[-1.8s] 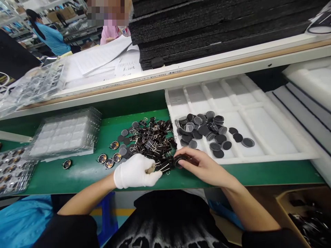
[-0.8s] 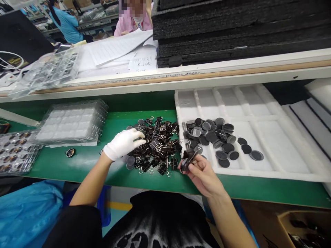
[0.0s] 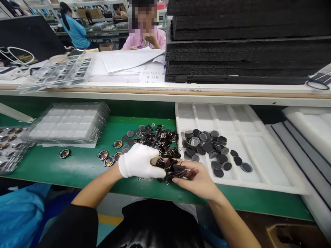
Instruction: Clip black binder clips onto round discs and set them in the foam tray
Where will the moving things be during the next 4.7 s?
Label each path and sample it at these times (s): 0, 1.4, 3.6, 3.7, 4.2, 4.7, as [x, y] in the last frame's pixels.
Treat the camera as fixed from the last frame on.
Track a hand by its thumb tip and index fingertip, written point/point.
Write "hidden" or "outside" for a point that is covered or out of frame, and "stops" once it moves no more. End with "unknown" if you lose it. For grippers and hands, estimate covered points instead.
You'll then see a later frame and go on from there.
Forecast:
round disc assembly with binder clips: [178, 172] [184, 121] [184, 104] stops
left hand: [162, 168]/[150, 164] [166, 133]/[152, 137] [142, 127]/[138, 131] [135, 125]/[133, 128] [118, 152]/[122, 142] [121, 147]/[115, 143]
right hand: [172, 179]/[169, 172] [174, 119]/[176, 117] [189, 117]/[190, 114] [192, 132]/[189, 126] [191, 133]/[190, 133] [191, 130]/[189, 128]

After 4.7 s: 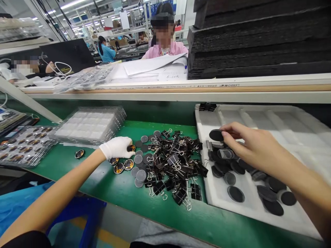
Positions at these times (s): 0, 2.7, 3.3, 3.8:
black ring with amber center: [131, 148] [182, 136] [192, 136] [194, 133]
dark round disc: [217, 135] [182, 137] [193, 136] [194, 134]
left hand: [133, 152]/[128, 148] [184, 136]/[178, 132] [164, 137]/[153, 139] [182, 123]/[175, 136]

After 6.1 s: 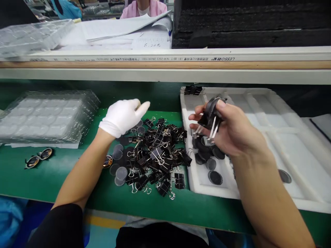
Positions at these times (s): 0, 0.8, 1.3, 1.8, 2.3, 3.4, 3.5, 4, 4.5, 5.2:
black ring with amber center: [213, 109] [171, 134] [172, 149] [196, 130] [205, 141] [185, 131] [185, 131] [204, 93] [192, 94] [189, 93]
dark round disc: [214, 108] [182, 133] [188, 145] [201, 129] [205, 140] [185, 130] [185, 131] [205, 94] [193, 95] [190, 94]
black binder clip: [207, 122] [192, 157] hidden hidden hidden hidden hidden hidden hidden hidden
black binder clip: hidden [178, 117] [174, 133] [178, 130] [190, 143] [175, 129] [176, 130] hidden hidden hidden
left hand: [149, 106]/[139, 117] [168, 116]/[165, 129] [180, 148]/[150, 142] [173, 138]/[150, 140] [183, 153]/[161, 153] [178, 129]/[171, 135] [179, 132]/[171, 137] [162, 123]/[157, 117] [154, 132]/[149, 128] [150, 137]/[144, 135]
right hand: [209, 101]/[204, 110] [176, 138]/[177, 128] [179, 156]/[179, 152] [197, 134]/[196, 133] [202, 146]/[197, 143] [187, 138]/[183, 115] [181, 134]/[179, 127] [200, 99]/[198, 95] [193, 96]/[197, 90] [186, 97]/[192, 90]

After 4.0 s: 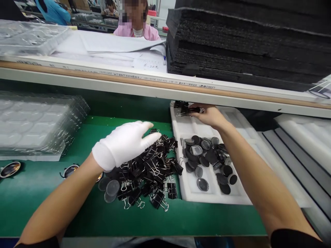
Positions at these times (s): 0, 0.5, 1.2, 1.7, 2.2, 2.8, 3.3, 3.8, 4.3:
black ring with amber center: [192, 110] [181, 109] [179, 108] [182, 112] stops
black ring with amber center: [98, 177] [98, 177] [98, 177] [98, 177] [93, 180] [142, 149] [162, 143] [184, 131] [176, 142]
dark round disc: [192, 110] [181, 109] [180, 108] hidden hidden hidden hidden hidden hidden
dark round disc: hidden hidden hidden [191, 142] [184, 144] [168, 148] [166, 144] [186, 132] [176, 143]
left hand: [159, 135]/[152, 129] [152, 143]/[145, 139] [147, 148]/[140, 146] [114, 132]/[114, 134] [93, 194]/[93, 166] [142, 157]/[137, 140] [166, 147]/[161, 134] [169, 175]/[146, 168] [147, 139]/[131, 146]
right hand: [188, 114]/[186, 111] [182, 111]/[184, 106] [177, 111]/[181, 106] [186, 147]/[182, 142] unknown

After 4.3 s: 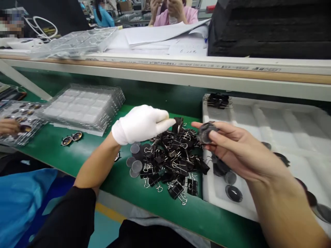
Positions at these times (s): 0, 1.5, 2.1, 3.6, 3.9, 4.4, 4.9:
black ring with amber center: [207, 133] [215, 122] [225, 123] [204, 144] [201, 145] [231, 144] [230, 150]
dark round disc: [207, 134] [215, 122] [225, 123] [203, 145] [201, 145] [231, 145] [228, 150]
black binder clip: [178, 125] [203, 127] [226, 130] hidden hidden hidden hidden
black binder clip: hidden hidden hidden [196, 133] [194, 134] [211, 148] [212, 153]
left hand: [173, 126]/[157, 132] [193, 131]/[177, 142] [178, 141]/[173, 141] [191, 130]/[172, 139] [194, 142]/[172, 140] [201, 152]/[182, 153] [201, 155]/[184, 157]
right hand: [207, 133]/[204, 128] [217, 119]/[214, 119] [227, 114]/[221, 117] [198, 150]/[197, 142] [197, 150]/[195, 143] [226, 147]/[223, 139] [223, 159]/[218, 148]

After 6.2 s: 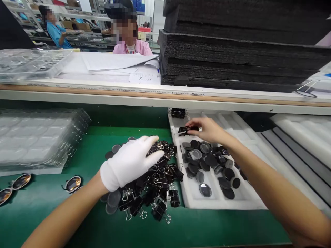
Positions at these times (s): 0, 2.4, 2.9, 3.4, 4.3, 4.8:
black ring with amber center: [189, 130] [180, 121] stops
black ring with amber center: hidden [93, 188] [114, 159] [166, 145] [175, 152] [171, 160]
dark round disc: hidden [175, 166] [166, 168] [166, 144] [174, 152] [170, 158]
black binder clip: hidden hidden hidden hidden [155, 144] [158, 136]
left hand: [162, 153]/[158, 140] [108, 190]/[106, 175] [121, 149]/[122, 143] [165, 145]/[170, 134] [153, 137]/[141, 153] [151, 128]/[150, 145]
right hand: [186, 132]/[183, 128] [176, 174]/[170, 159] [167, 177]/[160, 161] [165, 155]/[163, 142] [173, 149]/[168, 146] [170, 158]/[165, 154]

